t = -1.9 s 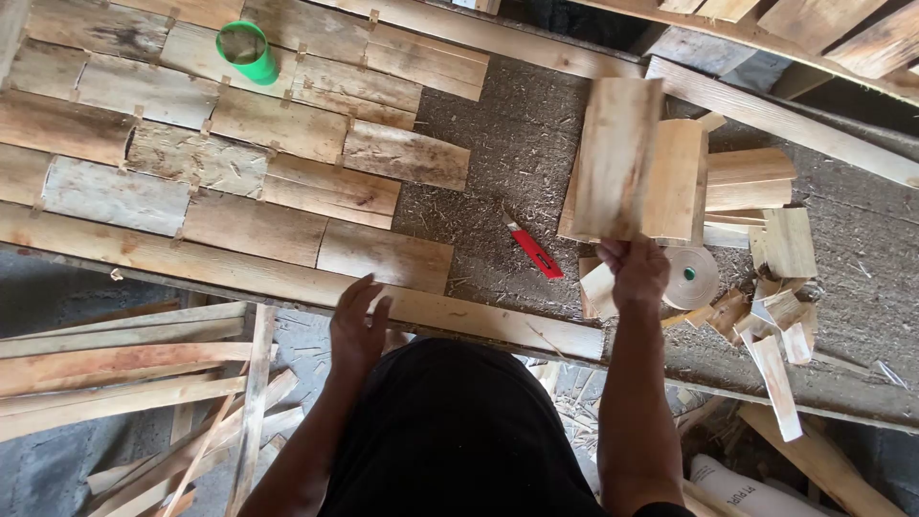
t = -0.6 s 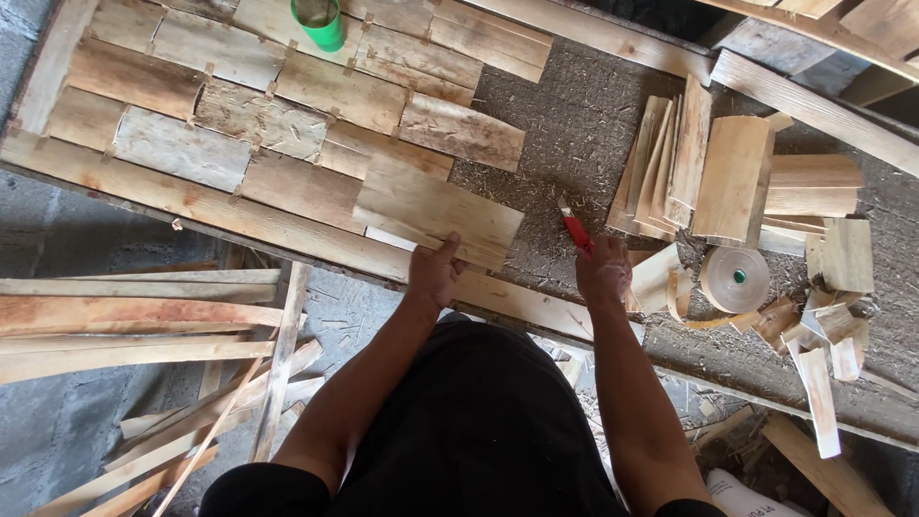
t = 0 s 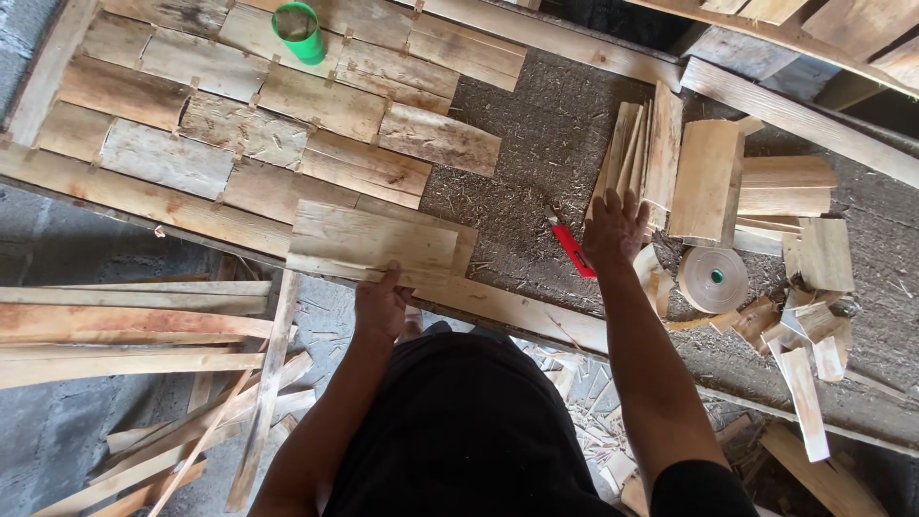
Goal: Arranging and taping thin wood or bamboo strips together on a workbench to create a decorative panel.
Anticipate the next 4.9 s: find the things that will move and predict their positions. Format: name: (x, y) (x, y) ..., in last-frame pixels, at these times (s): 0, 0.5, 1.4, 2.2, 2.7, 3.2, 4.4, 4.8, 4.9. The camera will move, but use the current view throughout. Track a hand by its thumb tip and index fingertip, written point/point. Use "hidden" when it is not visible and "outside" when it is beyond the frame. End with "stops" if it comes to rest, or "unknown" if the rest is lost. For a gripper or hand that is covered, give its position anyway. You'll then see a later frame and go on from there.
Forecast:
pale yellow veneer sheet: (373, 247) (353, 288) (340, 291) (402, 253) (458, 201) (468, 177) (512, 122) (577, 105) (631, 111)
red utility knife: (570, 247) (570, 247) (570, 247) (568, 228) (608, 232) stops
pinkish veneer sheet with brown stains: (662, 149) (656, 149) (748, 177) (740, 171) stops
stack of veneer sheets: (625, 155) (631, 154) (714, 174) (697, 187) stops
wide curved tan veneer sheet: (707, 181) (707, 181) (789, 217) (777, 203) stops
roll of paper tape with green core: (714, 279) (714, 279) (730, 297) (723, 284) stops
left hand: (394, 264)/(395, 260) (374, 304)/(371, 293) (362, 303)/(357, 291) (420, 273)/(417, 269) (473, 221)/(469, 229) (486, 199)/(482, 193) unknown
right hand: (586, 224)/(598, 196) (576, 209)/(588, 178) (662, 212)/(679, 186) (562, 244)/(581, 238) (563, 231)/(553, 223) (538, 201)/(532, 200) (567, 139)/(567, 138) (612, 158)/(613, 157) (646, 171)/(649, 166)

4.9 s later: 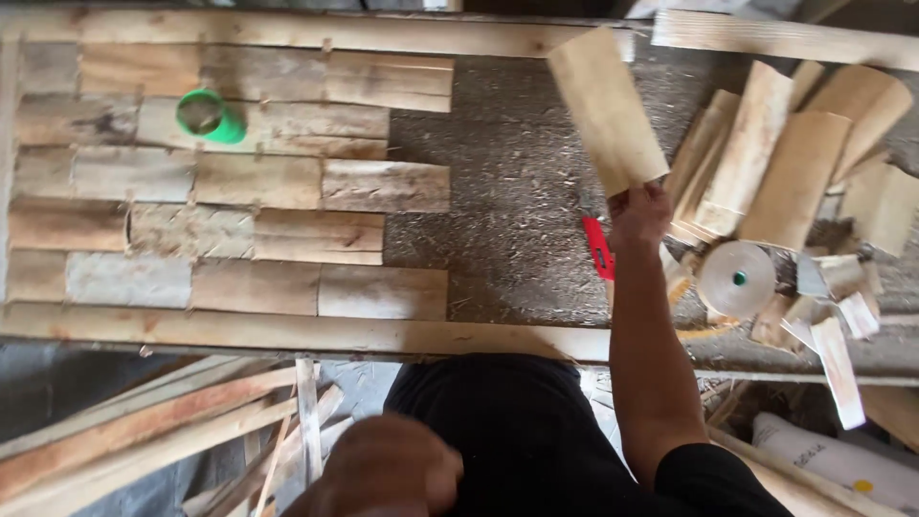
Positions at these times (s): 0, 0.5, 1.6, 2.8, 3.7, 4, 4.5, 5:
pale yellow veneer sheet: (607, 112) (833, 169) (845, 174) stops
pinkish veneer sheet with brown stains: (745, 146) (745, 146) (780, 165) (473, 202) (483, 141) (481, 144) stops
left hand: (333, 449)/(400, 428) (416, 355)/(444, 324) (414, 330)/(437, 316) (441, 218)/(438, 211) (411, 189)/(398, 162) (412, 190)/(398, 159) (403, 195)/(411, 159) (404, 195)/(411, 161)
right hand: (636, 176)/(639, 169) (797, 225)/(788, 214) (795, 231)/(783, 228) (540, 222)/(536, 215) (536, 146)/(538, 145) (533, 148)/(536, 148) (530, 150)/(533, 150) (525, 151)/(538, 146)

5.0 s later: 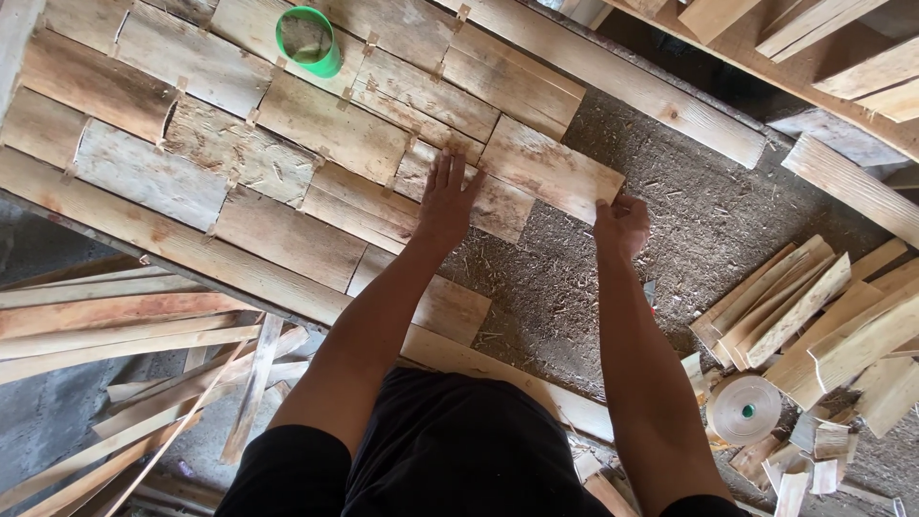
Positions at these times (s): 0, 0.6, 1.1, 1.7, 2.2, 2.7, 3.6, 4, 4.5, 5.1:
grayish-white veneer sheet: (800, 309) (800, 309) (800, 309) (800, 309) (800, 309) (800, 309) (800, 309) (803, 321) (842, 336) (786, 277)
left hand: (460, 198)/(483, 166) (459, 199)/(482, 166) (458, 200)/(482, 166) (454, 201)/(480, 164) (459, 206)/(478, 167) (456, 205)/(479, 164) (525, 317)/(516, 286) (521, 318)/(514, 287) (524, 326)/(517, 292) (530, 333)/(519, 293)
right hand: (602, 203)/(615, 203) (595, 204)/(612, 196) (592, 205)/(613, 194) (580, 210)/(612, 193) (586, 217)/(621, 197) (601, 241)/(635, 223) (712, 349)/(765, 352) (729, 357)/(759, 354) (788, 373)/(764, 380) (794, 372)/(765, 377)

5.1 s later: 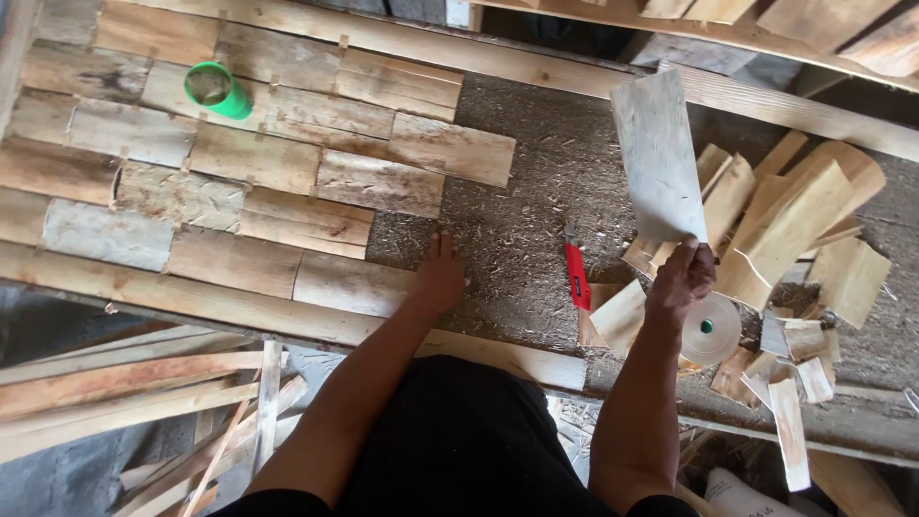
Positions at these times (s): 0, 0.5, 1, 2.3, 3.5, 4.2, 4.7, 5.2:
grayish-white veneer sheet: (659, 158) (549, 208) (478, 236) (430, 228) (429, 229) (432, 230) stops
left hand: (467, 281)/(450, 248) (462, 281)/(453, 245) (407, 248)/(415, 243) (369, 263)/(357, 243) (375, 268)/(359, 243) (373, 268)/(358, 243) (368, 243)/(349, 217) (360, 204)/(348, 177)
right hand: (696, 240)/(677, 255) (615, 233)/(603, 241) (539, 242)/(534, 255) (486, 226)/(488, 237) (487, 232)/(492, 229) (488, 231)/(491, 230) (474, 214)/(480, 215) (438, 195)/(447, 199)

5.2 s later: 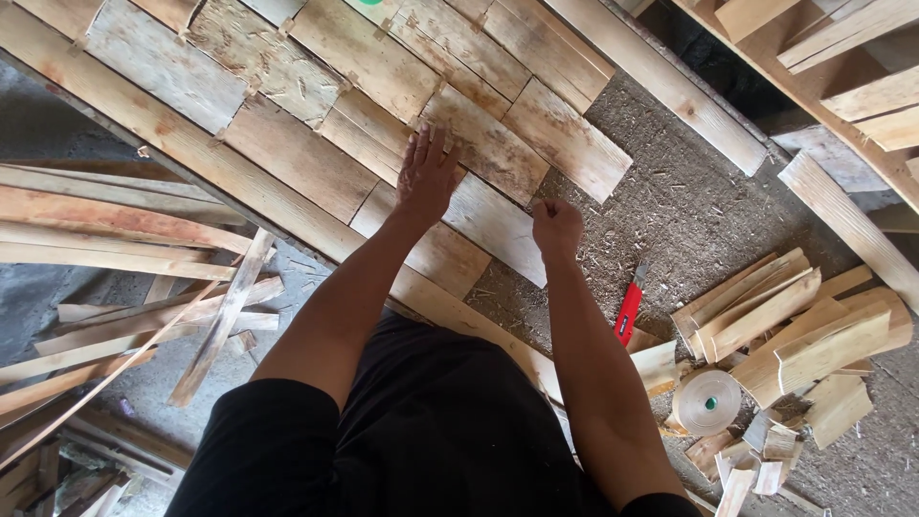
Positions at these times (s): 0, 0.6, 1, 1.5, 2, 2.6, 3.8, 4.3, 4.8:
red utility knife: (629, 310) (629, 310) (629, 310) (629, 310) (629, 310) (634, 291) (489, 130) (473, 129) (472, 128)
left hand: (456, 175)/(457, 142) (457, 173)/(459, 141) (458, 171)/(460, 139) (487, 158)/(495, 120) (488, 160)/(494, 119) (489, 160)/(487, 115) (485, 166)/(466, 116) (485, 162)/(460, 113) (482, 165)/(457, 110)
right hand: (537, 200)/(540, 206) (531, 196)/(535, 204) (531, 198)/(534, 206) (532, 195)/(538, 205) (532, 194)/(537, 200) (610, 287)/(647, 278) (488, 145)/(492, 118) (474, 132)/(472, 112) (474, 153)/(469, 111)

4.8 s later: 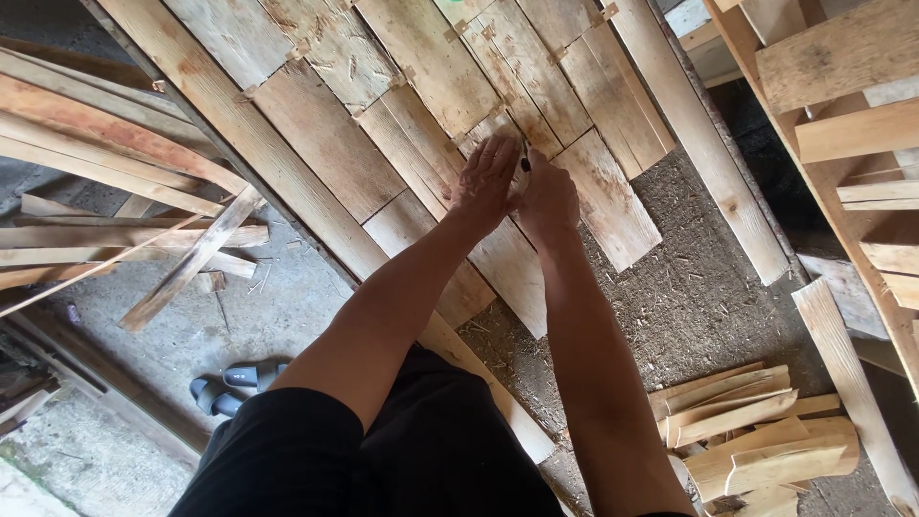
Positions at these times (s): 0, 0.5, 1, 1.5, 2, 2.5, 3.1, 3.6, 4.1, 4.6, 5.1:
red utility knife: (526, 164) (536, 203) (546, 241) (537, 188) (530, 163) (531, 172) (543, 225) (547, 234) (561, 207) (551, 196) (553, 218)
left hand: (522, 202)/(516, 140) (528, 209)/(518, 144) (528, 208)/(523, 145) (526, 207)/(518, 143) (524, 191)/(518, 142) (525, 201)/(518, 141) (527, 205)/(521, 143) (520, 197)/(544, 162) (517, 196)/(546, 169) stops
right hand: (524, 193)/(532, 150) (542, 234)/(542, 192) (556, 262)/(552, 224) (542, 210)/(543, 178) (533, 177)/(536, 149) (534, 199)/(535, 162) (550, 253)/(550, 210) (558, 259)/(554, 224) (560, 223)/(569, 193) (555, 220)/(559, 184) (557, 239)/(559, 200)

